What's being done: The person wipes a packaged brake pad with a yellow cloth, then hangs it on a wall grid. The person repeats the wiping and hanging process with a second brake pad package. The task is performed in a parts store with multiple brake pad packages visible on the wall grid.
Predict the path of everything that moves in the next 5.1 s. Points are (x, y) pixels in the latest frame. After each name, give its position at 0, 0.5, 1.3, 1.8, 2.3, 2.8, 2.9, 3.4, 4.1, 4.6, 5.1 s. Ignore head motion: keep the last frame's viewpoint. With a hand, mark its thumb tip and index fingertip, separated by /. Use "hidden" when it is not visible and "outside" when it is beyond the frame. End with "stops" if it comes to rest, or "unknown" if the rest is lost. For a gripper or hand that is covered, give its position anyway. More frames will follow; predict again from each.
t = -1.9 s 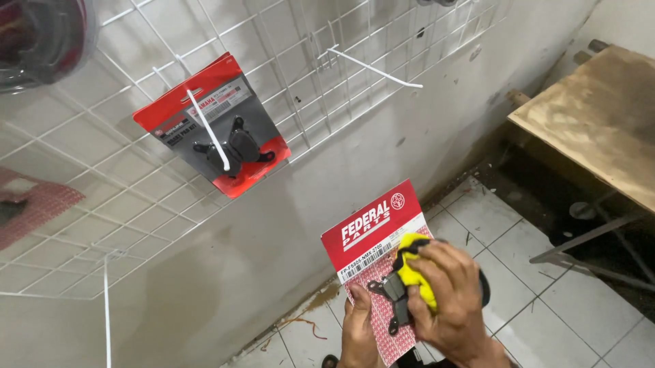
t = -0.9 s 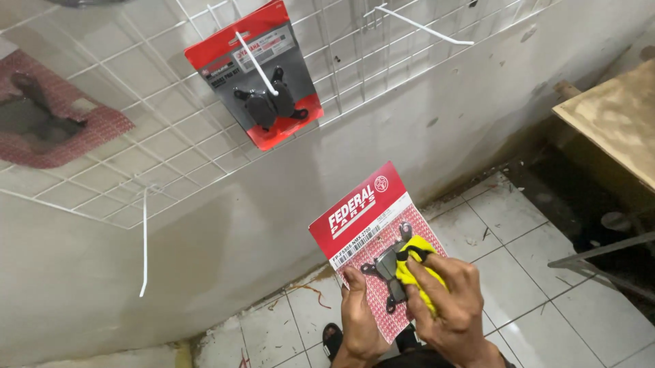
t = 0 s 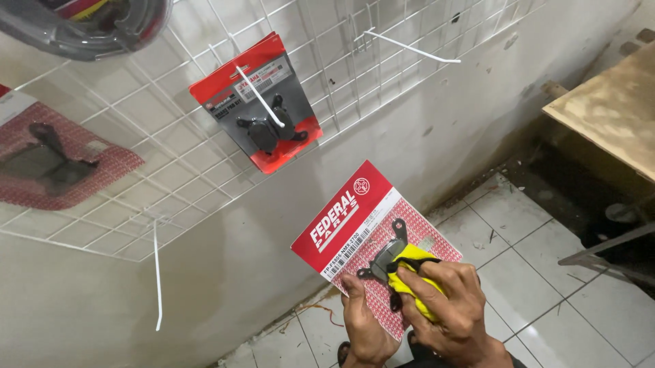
red Federal Parts brake pad package: (378, 248) (381, 250) (394, 264) (394, 270) (400, 266) (405, 282) (386, 268) (364, 243) (376, 260) (391, 268) (409, 281)
yellow and grey cloth: (413, 278) (414, 284) (452, 277) (455, 272) (458, 294) (467, 261) (455, 285) (419, 307) (460, 287) (453, 280) (465, 278)
left hand: (342, 278)/(378, 251) (373, 279)/(373, 254) (387, 286)/(393, 267) (384, 293)/(384, 269) (392, 289)/(394, 266) (390, 302)/(388, 278) (377, 289)/(375, 266) (367, 270)/(361, 249) (375, 288)/(375, 269) (387, 291)/(392, 278) (399, 301)/(402, 282)
right hand: (404, 296)/(404, 271) (405, 312)/(397, 287) (435, 277)/(435, 269) (439, 266)/(431, 260) (436, 295)/(435, 284) (448, 255)/(443, 247) (435, 282)/(434, 282) (411, 292)/(406, 286) (449, 272)/(447, 271) (433, 291)/(428, 274) (443, 277)/(442, 267)

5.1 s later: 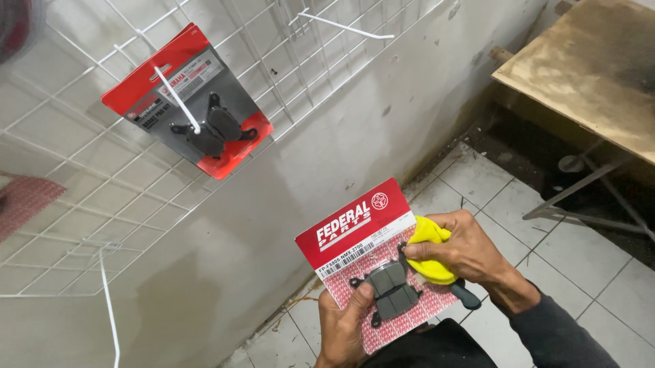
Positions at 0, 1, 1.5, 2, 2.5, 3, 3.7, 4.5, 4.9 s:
red Federal Parts brake pad package: (377, 266) (384, 273) (383, 284) (394, 302) (388, 309) (370, 292) (363, 280) (339, 282) (343, 268)
yellow and grey cloth: (431, 252) (385, 222) (366, 215) (375, 233) (394, 222) (407, 256) (383, 251) (388, 249) (376, 262)
left hand: (369, 288)/(371, 268) (357, 286)/(364, 277) (368, 301)/(371, 258) (368, 317)/(381, 276) (367, 316)/(373, 281) (352, 301)/(352, 276) (346, 293)/(346, 269) (322, 301)/(325, 280) (328, 290)/(330, 267)
right hand: (410, 256)/(409, 245) (389, 233)/(386, 220) (385, 232)/(363, 182) (367, 231)/(372, 243) (393, 236)/(385, 225) (393, 258)/(392, 252) (385, 267)/(363, 259) (391, 261)/(378, 243) (385, 272)/(361, 243)

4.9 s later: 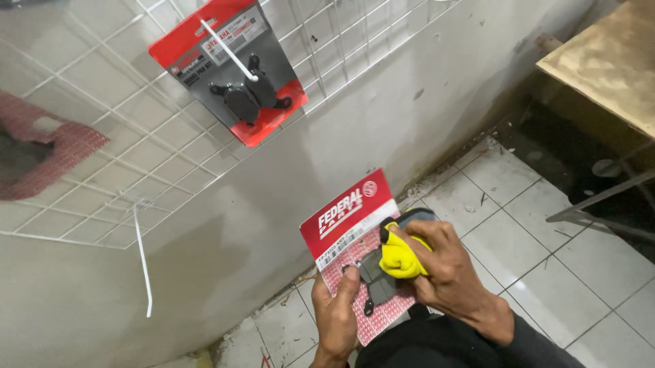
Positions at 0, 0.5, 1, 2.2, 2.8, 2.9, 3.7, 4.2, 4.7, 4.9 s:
red Federal Parts brake pad package: (368, 254) (370, 252) (370, 253) (345, 254) (386, 287) (380, 282) (376, 287) (328, 263) (330, 245) (334, 259)
yellow and grey cloth: (403, 251) (396, 253) (398, 239) (413, 266) (462, 183) (431, 209) (362, 219) (404, 261) (399, 275) (403, 269)
left hand: (351, 273)/(355, 251) (355, 272)/(365, 257) (346, 273)/(361, 255) (330, 275)/(336, 260) (383, 313)/(380, 286) (378, 308)/(373, 273) (367, 320)/(368, 277) (337, 295)/(326, 269) (355, 275)/(339, 252) (365, 282)/(346, 252)
right hand: (410, 263)/(390, 230) (393, 259)/(383, 245) (401, 255)/(388, 234) (407, 278)/(396, 256) (457, 186)/(458, 157) (434, 231)/(415, 201) (361, 249)/(345, 210) (392, 271)/(390, 269) (387, 265)/(381, 261) (393, 259)/(389, 269)

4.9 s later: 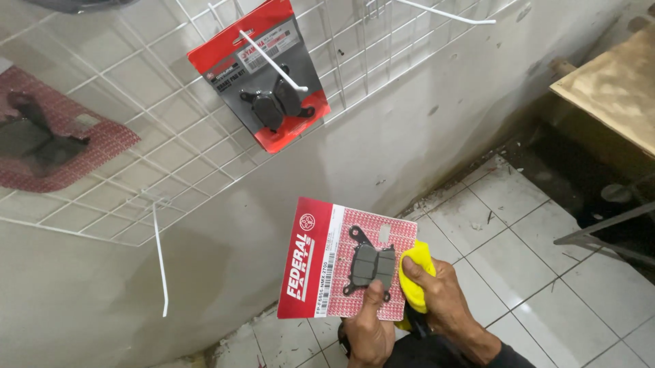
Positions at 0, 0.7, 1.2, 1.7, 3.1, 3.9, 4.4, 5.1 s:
red Federal Parts brake pad package: (348, 262) (338, 243) (350, 261) (377, 270) (390, 278) (407, 302) (371, 268) (372, 262)
yellow and grey cloth: (416, 276) (397, 300) (467, 221) (433, 276) (417, 270) (425, 254) (382, 275) (398, 270)
left hand: (379, 287)/(360, 255) (359, 274)/(342, 247) (371, 296)/(345, 261) (395, 315)/(377, 267) (400, 325)/(394, 284) (393, 342)/(399, 302) (383, 304)/(373, 268) (364, 281)/(375, 271)
right hand: (406, 266)/(401, 275) (390, 318)/(405, 324) (473, 213)/(458, 226) (418, 279)/(416, 268) (421, 272)/(406, 261) (420, 273)/(407, 252) (382, 293)/(375, 271) (389, 300)/(382, 285)

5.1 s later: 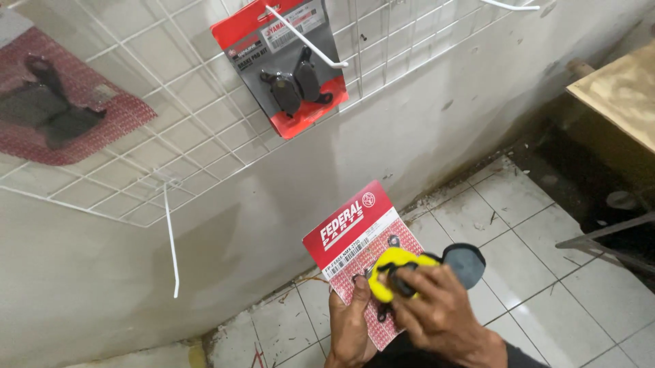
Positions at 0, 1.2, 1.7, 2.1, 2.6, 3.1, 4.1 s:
red Federal Parts brake pad package: (372, 263) (342, 248) (341, 253) (343, 253) (363, 258) (364, 218) (365, 190)
yellow and grey cloth: (399, 272) (424, 267) (454, 242) (442, 243) (445, 273) (467, 221) (409, 176)
left hand: (364, 282)/(375, 272) (336, 270)/(339, 251) (326, 275)/(333, 259) (328, 279)/(329, 259) (342, 291)/(363, 266) (287, 250)/(330, 219) (362, 230)/(384, 190)
right hand: (388, 302)/(382, 287) (420, 281)/(420, 263) (467, 229)/(452, 224) (435, 235)/(429, 231) (426, 265)/(417, 262) (445, 214)/(439, 213) (396, 181)/(428, 129)

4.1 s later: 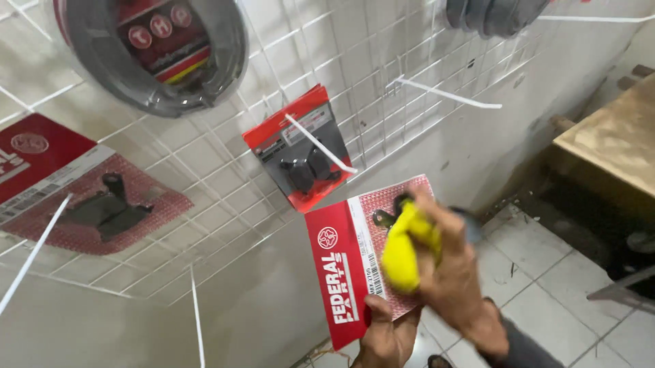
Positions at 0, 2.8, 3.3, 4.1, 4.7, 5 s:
red Federal Parts brake pad package: (375, 258) (355, 215) (358, 207) (364, 217) (369, 218) (374, 221)
yellow and grey cloth: (411, 245) (410, 203) (395, 221) (414, 208) stops
left hand: (376, 296)/(392, 256) (328, 333)/(343, 278) (328, 239)/(356, 202) (327, 247)/(348, 206) (330, 247)/(351, 207) (334, 246)/(362, 209)
right hand: (401, 249)/(421, 206) (405, 213)/(400, 197) (385, 241)/(378, 225) (410, 232)/(399, 215) (414, 235)/(406, 223) (404, 246)/(396, 233)

